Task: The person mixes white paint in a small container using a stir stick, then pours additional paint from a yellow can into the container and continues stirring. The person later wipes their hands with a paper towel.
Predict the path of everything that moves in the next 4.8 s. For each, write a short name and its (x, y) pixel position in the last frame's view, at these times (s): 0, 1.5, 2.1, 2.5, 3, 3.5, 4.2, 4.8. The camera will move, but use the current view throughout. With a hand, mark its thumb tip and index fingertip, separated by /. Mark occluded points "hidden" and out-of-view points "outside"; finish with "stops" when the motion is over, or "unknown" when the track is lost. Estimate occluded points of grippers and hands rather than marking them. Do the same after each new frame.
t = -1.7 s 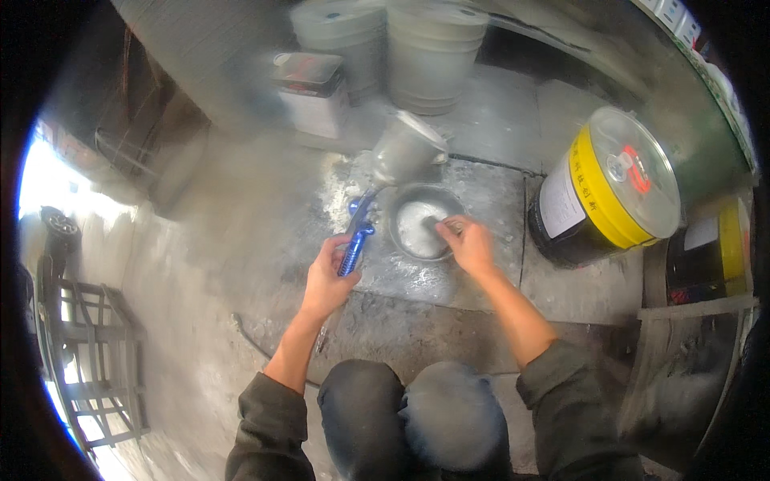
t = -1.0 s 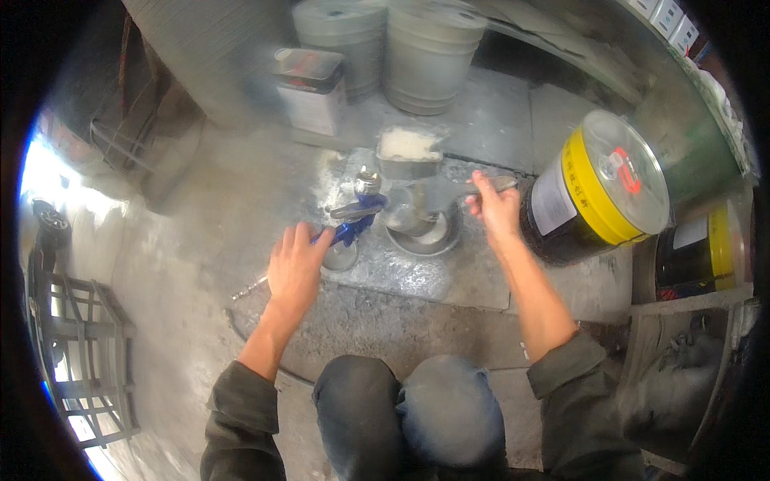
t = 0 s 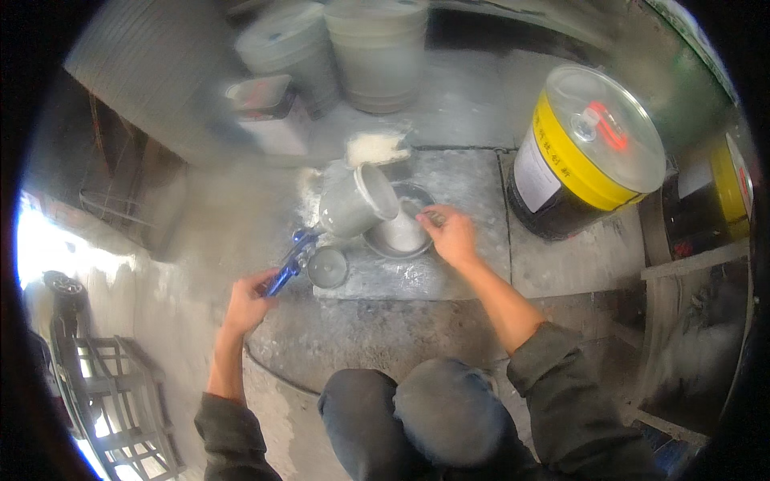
blue spray gun with gray cup: (313, 236) (324, 228) (326, 233) (320, 236) (325, 232) (333, 228) (327, 245) (342, 260)
small cleaning brush: (430, 218) (412, 215) (410, 223) (419, 220) (421, 220) (407, 232) (403, 238) (400, 243)
left hand: (274, 301)/(278, 274) (325, 267)/(332, 271) (329, 260)/(341, 267) (311, 268)/(323, 270) (317, 265)/(329, 275) (324, 281)/(329, 280) (322, 304)/(329, 299) (337, 317)/(343, 309)
right hand: (420, 215)/(429, 210) (412, 204)/(417, 211) (415, 219)/(419, 218) (423, 207)/(425, 213) (438, 199)/(436, 215) (407, 258)/(403, 214) (369, 228)/(381, 242) (396, 255)/(388, 251)

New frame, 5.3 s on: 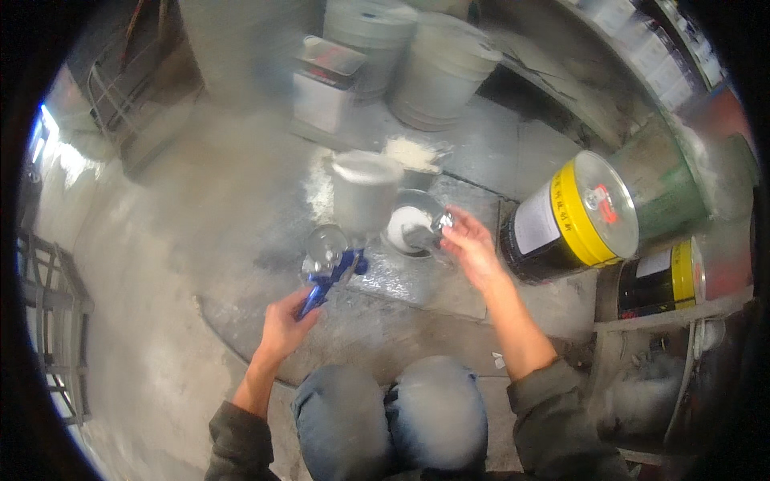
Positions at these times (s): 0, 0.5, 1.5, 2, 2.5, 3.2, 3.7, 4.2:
blue spray gun with gray cup: (349, 253) (360, 289) (369, 350) (347, 365) (355, 359) (361, 330) (357, 249) (352, 202)
yellow and black drum with red handle: (569, 219) (567, 219) (537, 279) (487, 292) (498, 288) (577, 231) (569, 219) (570, 222)
left hand: (319, 311)/(316, 293) (322, 337)/(323, 319) (329, 385)/(334, 373) (313, 400)/(313, 384) (317, 392)/(321, 384) (348, 353)/(344, 341) (352, 301)/(346, 283) (347, 269)/(343, 256)
right hand: (445, 228)/(445, 210) (575, 166)/(576, 161) (545, 275)/(551, 295) (432, 334)/(432, 352) (477, 313)/(475, 339) (621, 210)/(614, 216) (602, 180)/(600, 193) (568, 253)/(576, 241)

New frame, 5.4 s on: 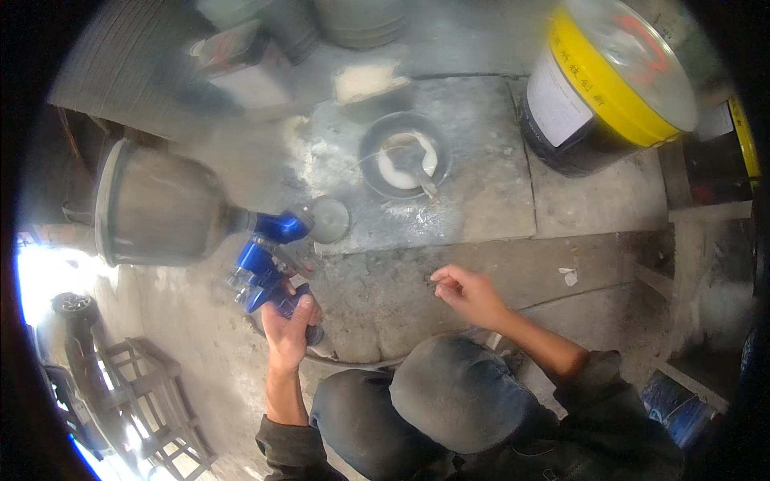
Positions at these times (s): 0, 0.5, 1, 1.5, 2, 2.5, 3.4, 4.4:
blue spray gun with gray cup: (241, 228) (225, 232) (227, 224) hidden hidden hidden hidden hidden
round gray cup lid: (327, 219) (327, 219) (328, 225) (500, 145) hidden hidden hidden hidden
left hand: (310, 296)/(292, 284) (309, 301)/(294, 285) (306, 299)/(290, 277) (208, 389)/(196, 343) unknown
right hand: (439, 290)/(437, 278) (350, 255)/(340, 202) (339, 256)/(327, 198) (499, 195)/(484, 91) unknown

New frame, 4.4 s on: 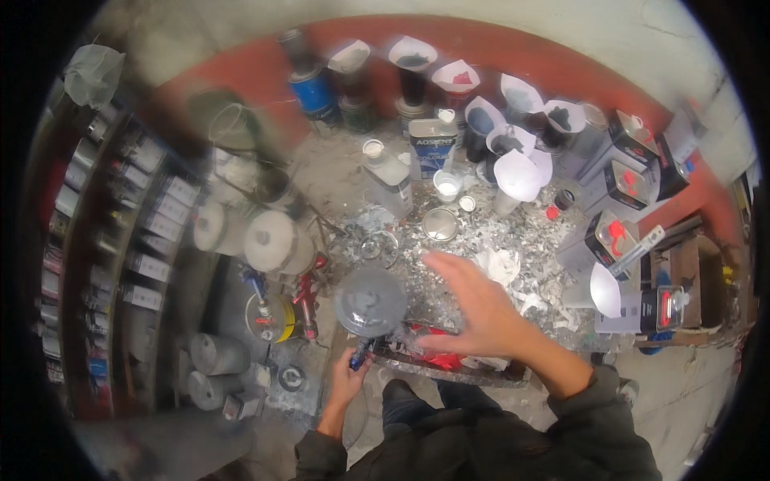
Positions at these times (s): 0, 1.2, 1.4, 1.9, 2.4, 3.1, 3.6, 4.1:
blue spray gun with gray cup: (366, 331) (371, 254) (371, 254) hidden hidden hidden hidden hidden
round gray cup lid: (371, 301) (370, 224) (370, 224) hidden hidden hidden hidden hidden
white paper cone strainer: (605, 290) (605, 290) (598, 292) (566, 323) (584, 471) (588, 468) (590, 459) (599, 459)
clear plastic mixing cup: (579, 292) (579, 292) (573, 303) (535, 323) (558, 468) (582, 461) hidden hidden
flat metal stir stick: (636, 251) (636, 251) (636, 251) (636, 251) (589, 480) outside (574, 462) (596, 478)
left hand: (370, 360)/(365, 355) (525, 327)/(523, 301) (569, 313)/(568, 286) (539, 324)/(540, 308) (560, 452)/(574, 446) (575, 458)/(580, 457) (560, 443)/(564, 436) (551, 449)/(551, 444)
right hand: (421, 339)/(430, 254) (571, 364)/(575, 357) (581, 380)/(585, 374) (592, 412)/(596, 405) (598, 472)/(598, 470) outside/(583, 479) (573, 461)/(573, 459) outside

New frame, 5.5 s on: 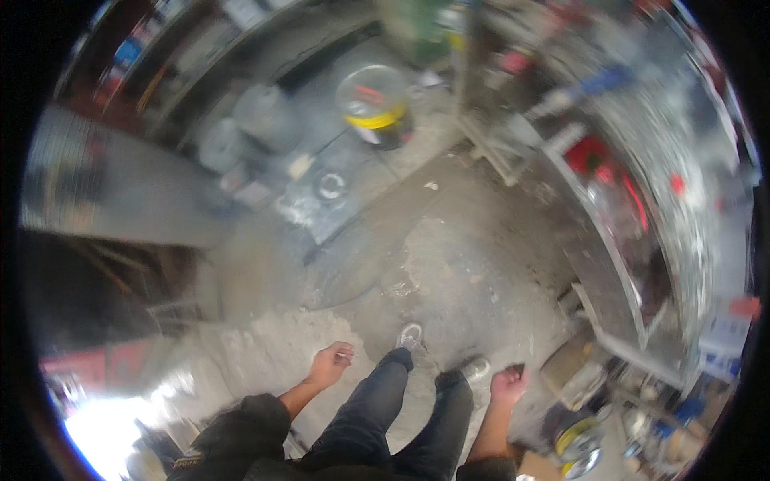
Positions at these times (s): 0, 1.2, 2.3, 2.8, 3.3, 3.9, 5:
small cleaning brush: hidden (324, 186) (324, 186) (309, 190) (321, 189) stops
flat metal stir stick: (515, 373) (350, 222) (319, 215) stops
left hand: (347, 359)/(351, 349) (326, 224)/(329, 229) (296, 220)/(297, 215) stops
right hand: (527, 366)/(523, 372) (338, 216)/(322, 205) (331, 188)/(335, 189) (320, 199)/(322, 197) (329, 197)/(334, 196) (324, 199)/(328, 196) (324, 202)/(332, 203)

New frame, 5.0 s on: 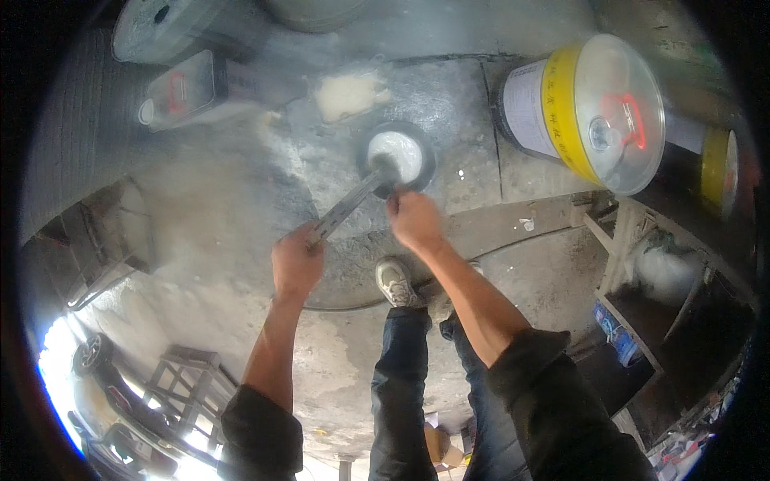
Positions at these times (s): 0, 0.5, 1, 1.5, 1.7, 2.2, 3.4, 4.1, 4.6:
small cleaning brush: (389, 176) (363, 204) (412, 160) (409, 158) (381, 192) (383, 186) (385, 181) (390, 173) (394, 171)
left hand: (321, 244)/(315, 222) (315, 241)/(313, 220) (318, 247)/(313, 238) (329, 245)/(322, 257) (327, 238)/(325, 253) (323, 241)/(322, 251) (330, 248)/(325, 262) (326, 248)/(319, 258) (333, 250)/(317, 237)
right hand: (382, 209)/(393, 213) (375, 231)/(377, 225) (422, 175)/(424, 166) (413, 178)/(416, 164) (393, 221)/(392, 202) (396, 216)/(400, 201) (392, 207)/(392, 197) (393, 190)/(396, 183) (399, 186)/(400, 178)

